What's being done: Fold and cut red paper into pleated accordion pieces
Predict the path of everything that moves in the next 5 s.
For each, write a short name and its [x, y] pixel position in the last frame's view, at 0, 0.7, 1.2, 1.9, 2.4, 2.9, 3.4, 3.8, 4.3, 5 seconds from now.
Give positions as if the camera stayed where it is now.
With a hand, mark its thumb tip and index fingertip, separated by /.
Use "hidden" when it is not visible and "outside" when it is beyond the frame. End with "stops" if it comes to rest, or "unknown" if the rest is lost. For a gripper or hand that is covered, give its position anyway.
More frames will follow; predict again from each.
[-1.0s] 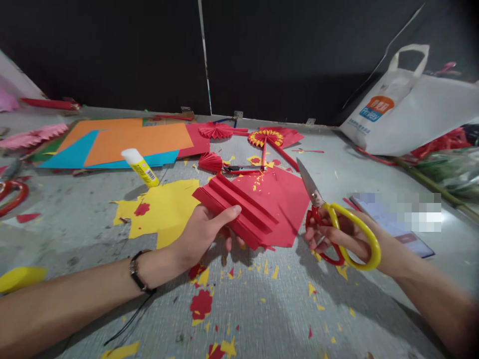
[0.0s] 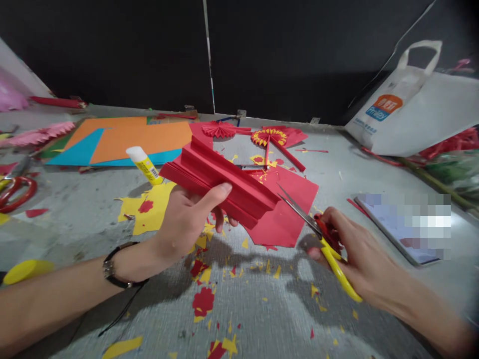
pleated red paper: [221, 182] [225, 188] [226, 188] [224, 187] [224, 188] [227, 189] [235, 202] [234, 201] [240, 210] [243, 216]
red and yellow handled scissors: [320, 235] [312, 239] [313, 239] [312, 240] [312, 242] [313, 243] [311, 247] [312, 249] [309, 251] [308, 253]
left hand: [231, 187]/[231, 207] [238, 195]/[237, 212] [240, 195]/[237, 214] [237, 195]/[234, 209] [237, 195]/[236, 211] [236, 194]/[236, 212] [247, 207]/[244, 227] [248, 205]/[241, 227] [254, 215]/[250, 235] [258, 218]/[254, 239]
right hand: [307, 247]/[328, 245] [299, 256]/[322, 250] [301, 249]/[321, 251] [300, 253]/[320, 252] [300, 251]/[320, 255] [301, 256]/[322, 259] [300, 257]/[317, 259] [301, 259]/[315, 261] [298, 261]/[314, 262] [298, 261]/[314, 268]

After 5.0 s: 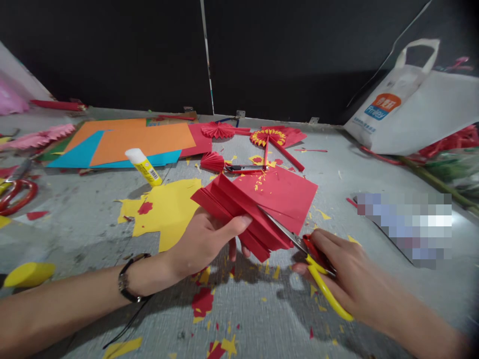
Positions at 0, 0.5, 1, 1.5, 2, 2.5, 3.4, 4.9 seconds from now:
pleated red paper: [241, 216] [246, 220] [251, 226] [253, 232] [254, 234] [257, 238] [259, 248] [256, 242]
red and yellow handled scissors: [306, 253] [304, 254] [305, 255] [303, 261] [305, 266] [306, 268] [305, 267] [304, 211]
left hand: [256, 219]/[252, 240] [259, 224]/[257, 244] [263, 231]/[256, 257] [263, 242]/[254, 259] [268, 241]/[260, 264] [269, 247]/[262, 276] [273, 257]/[270, 280] [272, 250]/[265, 271]
right hand: [297, 261]/[313, 268] [298, 261]/[310, 267] [296, 264]/[308, 267] [302, 274]/[307, 273] [301, 276]/[308, 286] [308, 277]/[302, 276] [312, 277]/[301, 272] [313, 225]/[311, 213]

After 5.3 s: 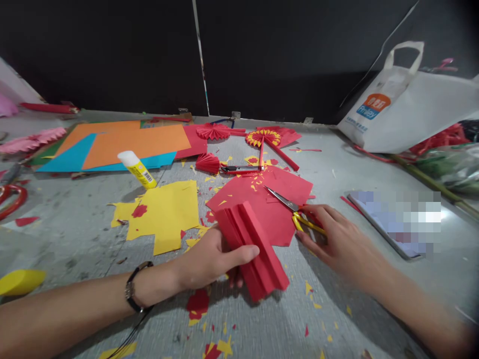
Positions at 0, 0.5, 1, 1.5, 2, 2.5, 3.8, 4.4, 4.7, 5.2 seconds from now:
pleated red paper: [251, 249] [230, 234] [231, 253] [231, 254] [230, 255] [230, 256] stops
red and yellow handled scissors: [298, 211] [284, 242] [281, 252] [281, 253] [281, 254] stops
left hand: [264, 249]/[256, 258] [235, 217]/[230, 187] [237, 240]/[250, 249] [237, 241]/[251, 253] [236, 241]/[248, 255] [236, 243]/[251, 255] [235, 243]/[252, 256] [239, 246]/[256, 256] [238, 244]/[255, 256] [235, 245]/[252, 258]
right hand: [300, 230]/[299, 212] [286, 274]/[284, 242] [303, 275]/[275, 253] [305, 278]/[275, 256] [304, 278]/[276, 256] [305, 280]/[276, 256] [305, 274]/[277, 253] stops

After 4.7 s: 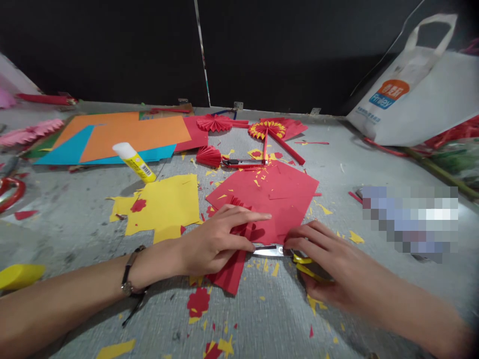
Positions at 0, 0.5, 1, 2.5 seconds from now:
red and yellow handled scissors: [288, 252] [288, 252] [288, 253] [331, 214]
left hand: [239, 241]/[258, 253] [237, 242]/[255, 255] [238, 242]/[254, 256] [245, 232]/[246, 238]
right hand: [311, 269]/[283, 254] [310, 269]/[283, 253] [311, 270]/[282, 254] [325, 225]/[328, 215]

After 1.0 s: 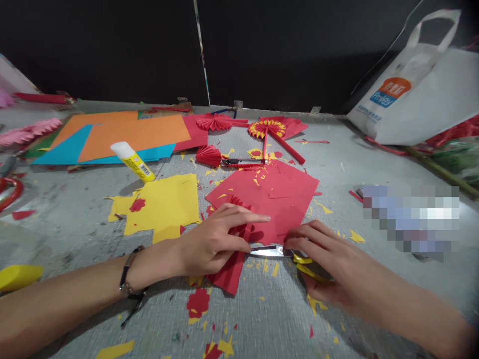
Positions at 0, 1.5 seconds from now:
red and yellow handled scissors: [288, 252] [331, 213]
left hand: [237, 242]/[254, 256] [244, 232]/[246, 238]
right hand: [311, 270]/[282, 254] [326, 224]/[328, 215]

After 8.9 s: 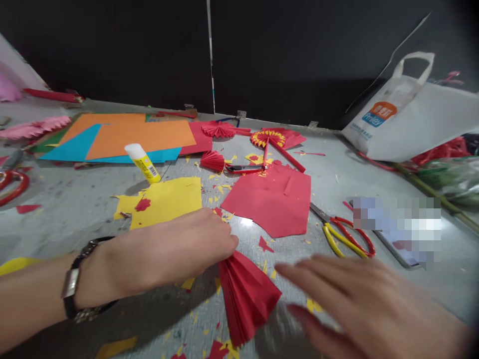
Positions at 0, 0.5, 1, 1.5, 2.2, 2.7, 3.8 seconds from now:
pleated red paper: [242, 281] [269, 256] [270, 245] [268, 235] [260, 264] [266, 253] [265, 249]
left hand: [215, 250]/[220, 260] [239, 254]/[233, 265] [236, 241]/[235, 251] [233, 240]/[233, 249] [253, 267]/[246, 273] [250, 261]/[253, 257] [250, 258]/[242, 259]
right hand: [298, 316]/[272, 284] [282, 243]/[275, 236] [297, 231]/[295, 222] [311, 238]/[308, 216] [278, 270]/[263, 261] [302, 260]/[278, 254] [302, 246]/[282, 242]

